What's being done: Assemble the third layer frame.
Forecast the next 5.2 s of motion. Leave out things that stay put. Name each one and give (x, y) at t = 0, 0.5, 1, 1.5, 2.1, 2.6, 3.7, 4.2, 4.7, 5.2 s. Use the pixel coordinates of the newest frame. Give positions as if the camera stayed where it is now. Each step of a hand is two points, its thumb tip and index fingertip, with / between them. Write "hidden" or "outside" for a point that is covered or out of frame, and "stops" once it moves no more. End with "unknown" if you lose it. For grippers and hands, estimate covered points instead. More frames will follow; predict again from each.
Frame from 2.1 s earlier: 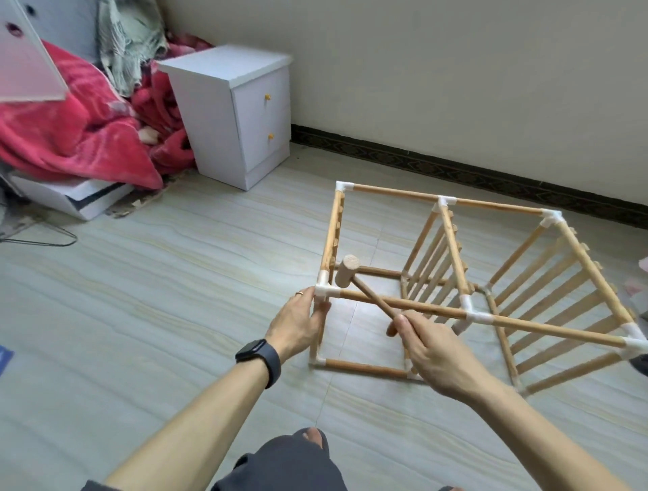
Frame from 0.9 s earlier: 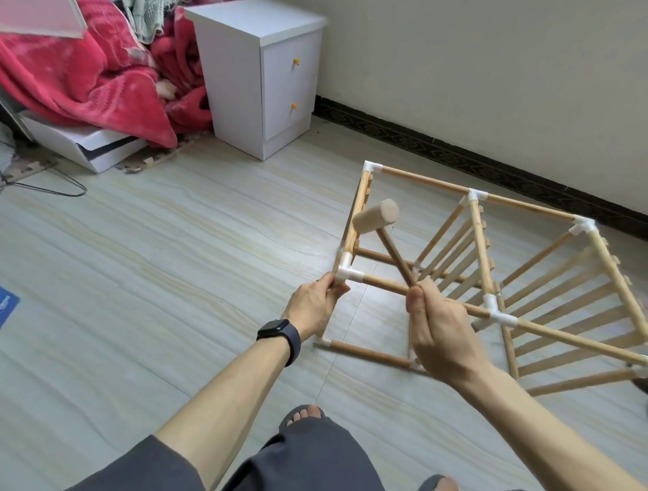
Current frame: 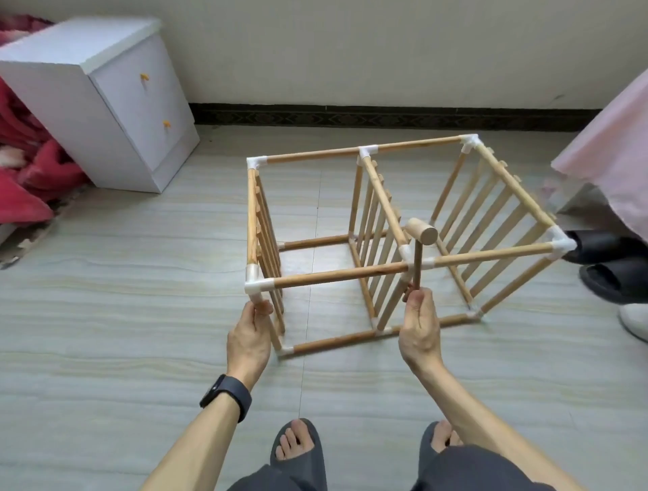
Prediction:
wooden slatted rack with white connectors: (380, 243) (385, 252) (378, 282) (380, 291) (381, 277) (381, 276) (377, 250) stops
small wooden mallet: (419, 255) (404, 135) (381, 162) (442, 210) (456, 260) (439, 288) (485, 276) (468, 263) (414, 282) (458, 217)
left hand: (261, 299)/(272, 309) (220, 184)/(231, 207) (242, 220)/(241, 203) (388, 344)/(365, 328) (353, 297)/(340, 308) (354, 326)/(346, 290) (344, 272)/(343, 261) (347, 270)/(348, 241) stops
right hand: (417, 290)/(402, 292) (405, 179)/(388, 193) (385, 184)/(371, 198) (461, 255)/(452, 224) (470, 212)/(457, 227) (435, 228)/(438, 274) (492, 269)/(479, 267) (460, 308)/(442, 301) (453, 311)/(452, 319) (477, 275)/(468, 289)

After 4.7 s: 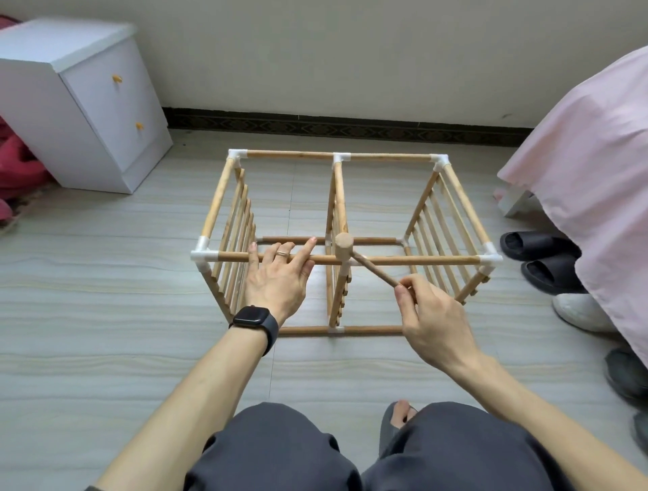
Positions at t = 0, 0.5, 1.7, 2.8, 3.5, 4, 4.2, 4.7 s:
wooden slatted rack with white connectors: (339, 241) (339, 241) (331, 241) (324, 237) stops
small wooden mallet: (367, 263) (398, 205) (294, 235) (215, 246) (207, 236) (217, 244) (210, 202) (209, 247)
left hand: (311, 257)/(312, 232) (310, 257)/(312, 232) (215, 283)/(166, 247) (199, 269)/(203, 262) stops
right hand: (399, 286)/(398, 294) (414, 253)/(408, 266) (326, 264)/(321, 279) (247, 251)/(263, 272) (238, 249)/(254, 271) (245, 250)/(262, 273) (241, 237)/(252, 262) (238, 246)/(254, 272)

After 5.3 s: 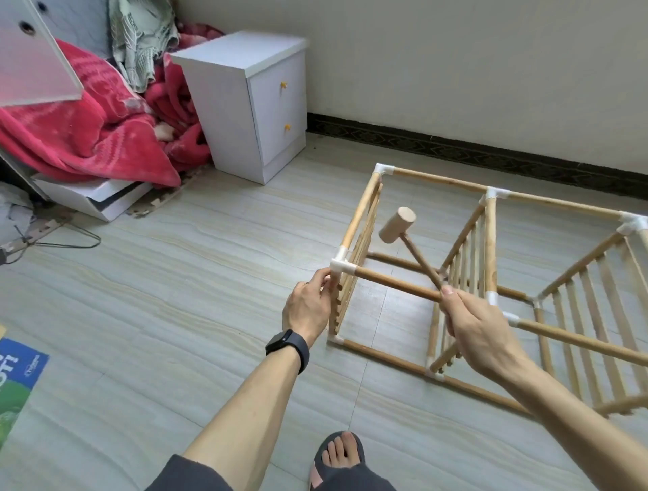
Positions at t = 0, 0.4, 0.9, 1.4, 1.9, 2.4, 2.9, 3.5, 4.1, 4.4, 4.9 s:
wooden slatted rack with white connectors: (474, 281) (478, 287) (472, 282) (471, 281) (493, 286) (487, 284) (483, 283) (486, 284) (481, 281) (471, 274) (456, 271)
small wooden mallet: (413, 248) (470, 275) (355, 265) (367, 246) (643, 337) outside outside outside outside (630, 288) (531, 271)
left hand: (333, 276)/(332, 273) (338, 272)/(335, 269) (333, 273)/(334, 268) (334, 274)/(330, 269) (520, 326)/(522, 288) (533, 326)/(507, 317) (576, 339)/(545, 331) (575, 362)/(584, 317) (596, 346)/(556, 345) (523, 331)/(486, 333) (408, 271)/(408, 271)
right hand: (443, 285)/(451, 324) (494, 320)/(492, 361) (384, 278)/(395, 309) (399, 274)/(412, 308) outside/(620, 417) outside outside outside outside outside/(639, 364) (571, 309)/(564, 327)

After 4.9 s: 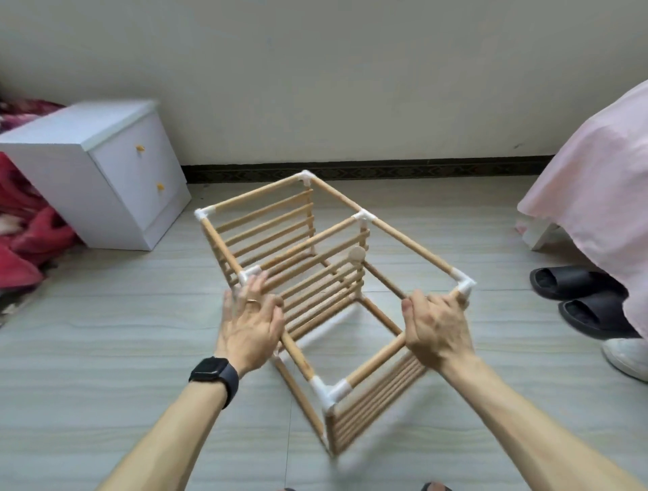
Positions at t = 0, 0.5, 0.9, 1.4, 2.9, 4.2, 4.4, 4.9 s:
wooden slatted rack with white connectors: (319, 294) (329, 301) (326, 298) (324, 296) (313, 286) (311, 286) (313, 281) (309, 300)
small wooden mallet: (377, 273) (384, 283) (519, 353) (430, 347) (397, 343) (422, 329) (433, 324) (394, 299)
left hand: (277, 308)/(284, 305) (380, 352)/(356, 371) (372, 341)/(343, 364) (358, 331)/(332, 363) (334, 362)/(330, 320) (365, 350)/(345, 322) (373, 322)/(365, 303) (210, 363)/(228, 356)
right hand: (411, 297)/(414, 313) (417, 313)/(411, 302) (523, 259)/(511, 284) (440, 271)/(448, 322) (435, 382)/(431, 402) (461, 377)/(455, 398) (466, 372)/(456, 391) (424, 332)/(413, 356)

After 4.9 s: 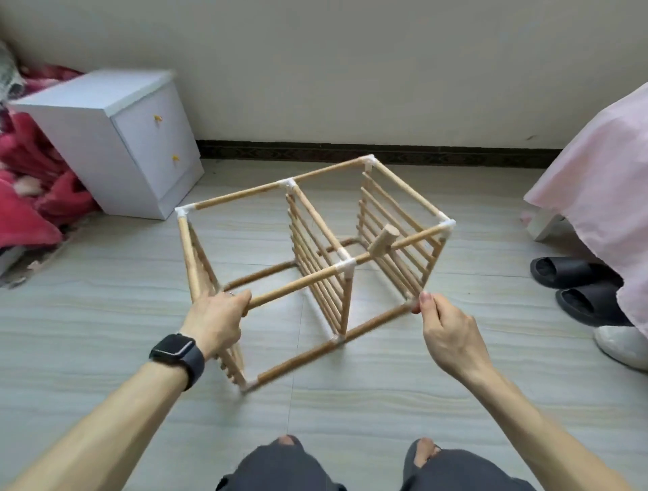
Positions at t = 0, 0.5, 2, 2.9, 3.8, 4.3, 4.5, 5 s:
wooden slatted rack with white connectors: (319, 263) (309, 267) (293, 283) (298, 280) (295, 281) (296, 283) (297, 280) (296, 277)
small wooden mallet: (399, 263) (366, 287) (422, 283) (496, 265) (484, 274) (490, 237) (519, 213) (447, 260)
left hand: (226, 313)/(243, 308) (327, 314)/(315, 270) (292, 301)/(274, 284) (398, 318)/(405, 279) (398, 322)/(405, 278) (395, 324)/(405, 278) (395, 323)/(406, 277) (392, 327)/(400, 283)
right hand: (424, 293)/(413, 315) (397, 313)/(402, 332) (446, 320)/(436, 345) (533, 311)/(521, 340) (509, 331)/(502, 361) (531, 225)/(509, 236) (504, 196)/(496, 230) (470, 192)/(459, 218)

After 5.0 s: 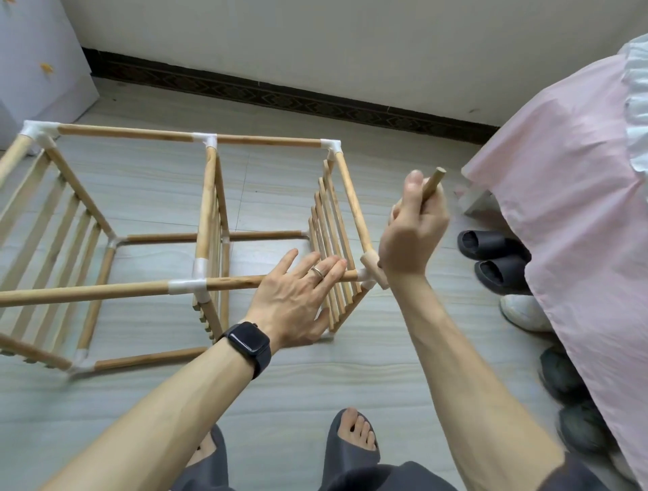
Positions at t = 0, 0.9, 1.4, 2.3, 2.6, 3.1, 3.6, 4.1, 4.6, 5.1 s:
wooden slatted rack with white connectors: (211, 248) (181, 262) (181, 248) (243, 174) (235, 171) (240, 183) (244, 197) (252, 211) (246, 211) (246, 209)
small wooden mallet: (395, 241) (327, 287) (288, 264) (324, 346) (368, 309) (641, 18) (467, 144) (560, 114) outside (636, 65)
left hand: (326, 308)/(338, 259) outside outside (351, 159)/(328, 154) (355, 164)/(326, 156) (291, 152)/(296, 79) (327, 163)/(334, 103) (363, 182)/(364, 121) (367, 182)/(363, 124) (369, 182)/(361, 125)
right hand: (431, 159)/(415, 191) (203, 287)/(218, 270) (153, 284)/(196, 263) (271, 276)/(281, 284) (373, 236)/(355, 256) (579, 128)/(553, 90) (525, 197)/(507, 204) (632, 170)/(597, 222) outside outside/(615, 211)

